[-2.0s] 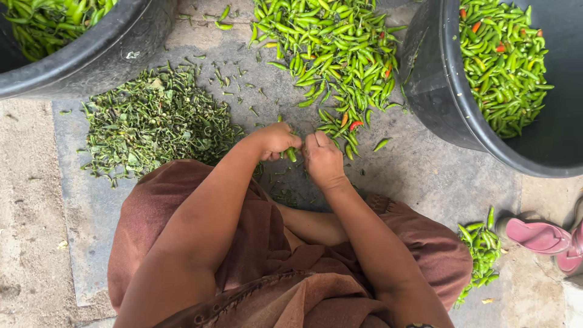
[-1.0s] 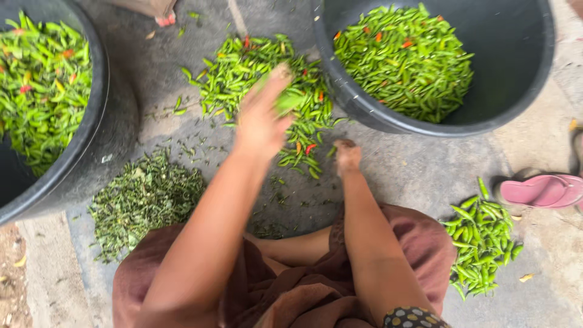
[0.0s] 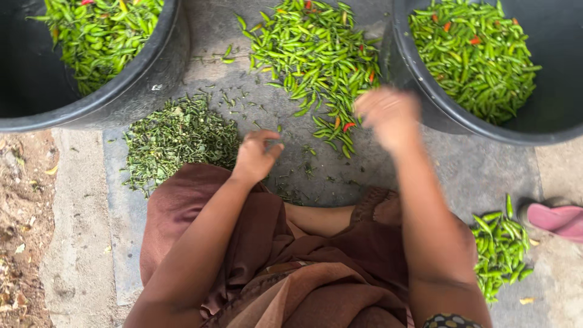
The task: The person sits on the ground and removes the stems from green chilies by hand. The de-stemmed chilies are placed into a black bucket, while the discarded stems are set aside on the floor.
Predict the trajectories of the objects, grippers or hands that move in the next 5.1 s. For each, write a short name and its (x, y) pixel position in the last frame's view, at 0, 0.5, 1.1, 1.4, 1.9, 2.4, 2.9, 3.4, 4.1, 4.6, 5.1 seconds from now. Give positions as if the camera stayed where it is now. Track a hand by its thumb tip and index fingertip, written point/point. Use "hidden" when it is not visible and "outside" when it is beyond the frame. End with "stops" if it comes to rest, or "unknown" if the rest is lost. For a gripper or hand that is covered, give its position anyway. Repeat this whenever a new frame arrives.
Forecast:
bunch of green chilies: hidden hidden hidden hidden (288, 134) (280, 138) (284, 140) (285, 141) hidden hidden (271, 145)
left hand: (279, 148)/(274, 138) (281, 152)/(277, 146) (294, 153)/(290, 144) (304, 154)/(302, 147) (290, 140)/(289, 135) (289, 139)/(286, 139) (293, 142)/(290, 139) (293, 144)/(290, 142) (307, 152)/(308, 143) (298, 157)/(297, 154) (281, 148)/(279, 141)
right hand: (374, 103)/(368, 106) (324, 152)/(315, 148) (326, 140)/(323, 134) (310, 145)/(308, 143) (307, 152)/(306, 154) (350, 125)/(342, 126) (318, 148)/(313, 145) (328, 155)/(326, 149) (319, 144)/(318, 144) (305, 148)/(303, 147) (297, 141)/(295, 141)

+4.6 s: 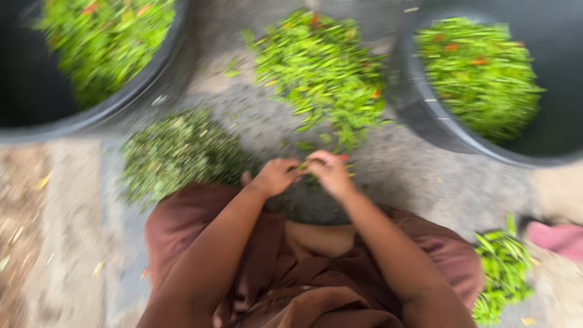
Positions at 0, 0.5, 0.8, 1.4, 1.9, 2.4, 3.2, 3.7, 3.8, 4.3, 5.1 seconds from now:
left hand: (300, 172)/(298, 168) (282, 161)/(280, 155) (287, 155)/(286, 150) (288, 160)/(287, 166) (280, 151)/(282, 153) (301, 167)/(299, 168) (291, 172)/(283, 167) (308, 174)/(305, 171) (308, 178)/(305, 178) (307, 176)/(306, 174) (303, 163)/(304, 156)
right hand: (307, 163)/(305, 162) (299, 156)/(298, 156) (292, 163)/(291, 159) (286, 166)/(297, 158) (288, 161)/(290, 156) (311, 160)/(308, 153) (317, 173)/(316, 168) (313, 165)/(311, 166) (313, 171)/(312, 170) (318, 175)/(318, 172) (316, 168)/(315, 165)

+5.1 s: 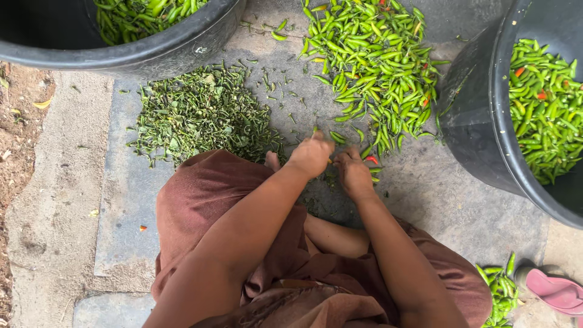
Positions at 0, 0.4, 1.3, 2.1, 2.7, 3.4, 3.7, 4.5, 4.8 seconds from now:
left hand: (324, 156)/(327, 149) (333, 163)/(327, 160) (343, 141)/(343, 138) (315, 131)/(311, 131) (334, 135)/(334, 135) (333, 163)/(335, 155) (342, 160)/(339, 157) (347, 152)/(342, 157) (337, 169)/(335, 163)
right hand: (336, 164)/(336, 161) (338, 172)/(340, 165) (343, 154)/(345, 151) (216, 53)/(240, 42) (339, 153)/(343, 143) (348, 164)/(345, 157) (355, 158)/(356, 158) (342, 171)/(343, 171) (334, 178)/(333, 179)

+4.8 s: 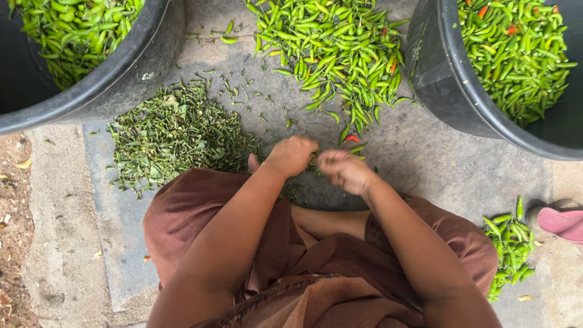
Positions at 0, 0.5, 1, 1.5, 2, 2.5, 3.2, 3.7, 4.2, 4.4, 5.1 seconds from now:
red chili: (352, 138) (350, 139) (349, 139) (329, 149) (328, 137) (324, 130) (320, 142) (319, 145) (319, 152) (318, 149) (314, 167)
bunch of green chilies: hidden (305, 129) (306, 131) (316, 139) (316, 135) (314, 122) (318, 142) (318, 148) (316, 138) (314, 136) (315, 149)
left hand: (319, 157)/(316, 152) (317, 129)/(314, 134) (318, 132)/(321, 131) (325, 144)/(323, 138) (330, 145)/(321, 139) (322, 131)/(325, 125) (325, 150)/(325, 144) (324, 154)/(319, 146) (331, 143)/(325, 149) (327, 140)/(322, 142) (321, 162)/(319, 161)
right hand: (318, 167)/(317, 168) (350, 144)/(343, 137) (348, 127)/(348, 125) (332, 135)/(331, 136) (334, 130)/(335, 130) (340, 150)/(338, 151) (346, 160)/(348, 154) (331, 152)/(332, 151) (333, 155)/(341, 155) (331, 156)/(341, 154) (322, 150)/(326, 151)

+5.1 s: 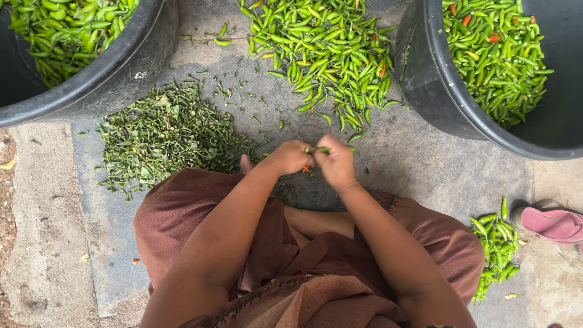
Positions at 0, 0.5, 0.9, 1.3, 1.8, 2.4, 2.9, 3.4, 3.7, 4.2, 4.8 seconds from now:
red chili: (306, 169) (305, 159) (303, 152) (305, 149) (308, 146) hidden hidden hidden hidden hidden hidden
bunch of green chilies: (307, 151) (303, 142) (297, 139) (299, 146) (303, 131) (307, 148) (305, 132) (252, 69) (266, 71) (272, 74) (311, 117)
left hand: (313, 164)/(311, 163) (315, 152)/(315, 151) (313, 141)/(312, 140) (315, 155)/(311, 150) (317, 136)/(307, 141) (304, 156)/(303, 146) (310, 139)/(300, 133) (268, 65)/(265, 74) (279, 72)/(272, 79) (284, 72)/(275, 74) (324, 126)/(308, 121)
right hand: (314, 151)/(318, 153) (345, 141)/(347, 141) (339, 153)/(341, 145) (323, 142)/(324, 141) (356, 150)/(359, 146) (317, 149)/(317, 145) (332, 130)/(330, 131) (338, 132)/(338, 129) (321, 141)/(325, 141) (303, 128)/(314, 128) (332, 115)/(332, 115)

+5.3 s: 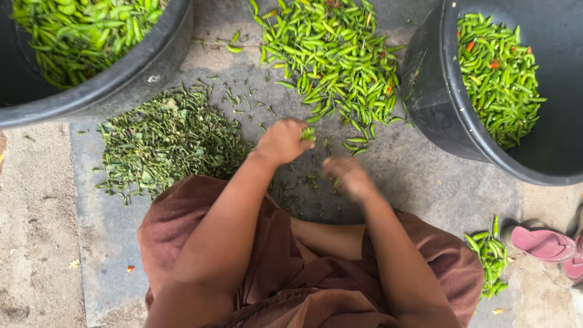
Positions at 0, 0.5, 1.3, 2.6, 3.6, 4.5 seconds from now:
bunch of green chilies: (308, 134) (308, 133) (314, 132) (309, 129) (329, 157) hidden
left hand: (313, 146)/(307, 129) (318, 146)/(307, 126) (320, 144)/(310, 123) (317, 141)/(306, 120) (347, 169)/(350, 138) (323, 195)/(325, 185)
right hand: (330, 160)/(330, 163) (344, 145)/(347, 145) (332, 148)/(338, 153) (326, 156)/(329, 152) (334, 129)/(322, 122) (374, 107)/(369, 103)

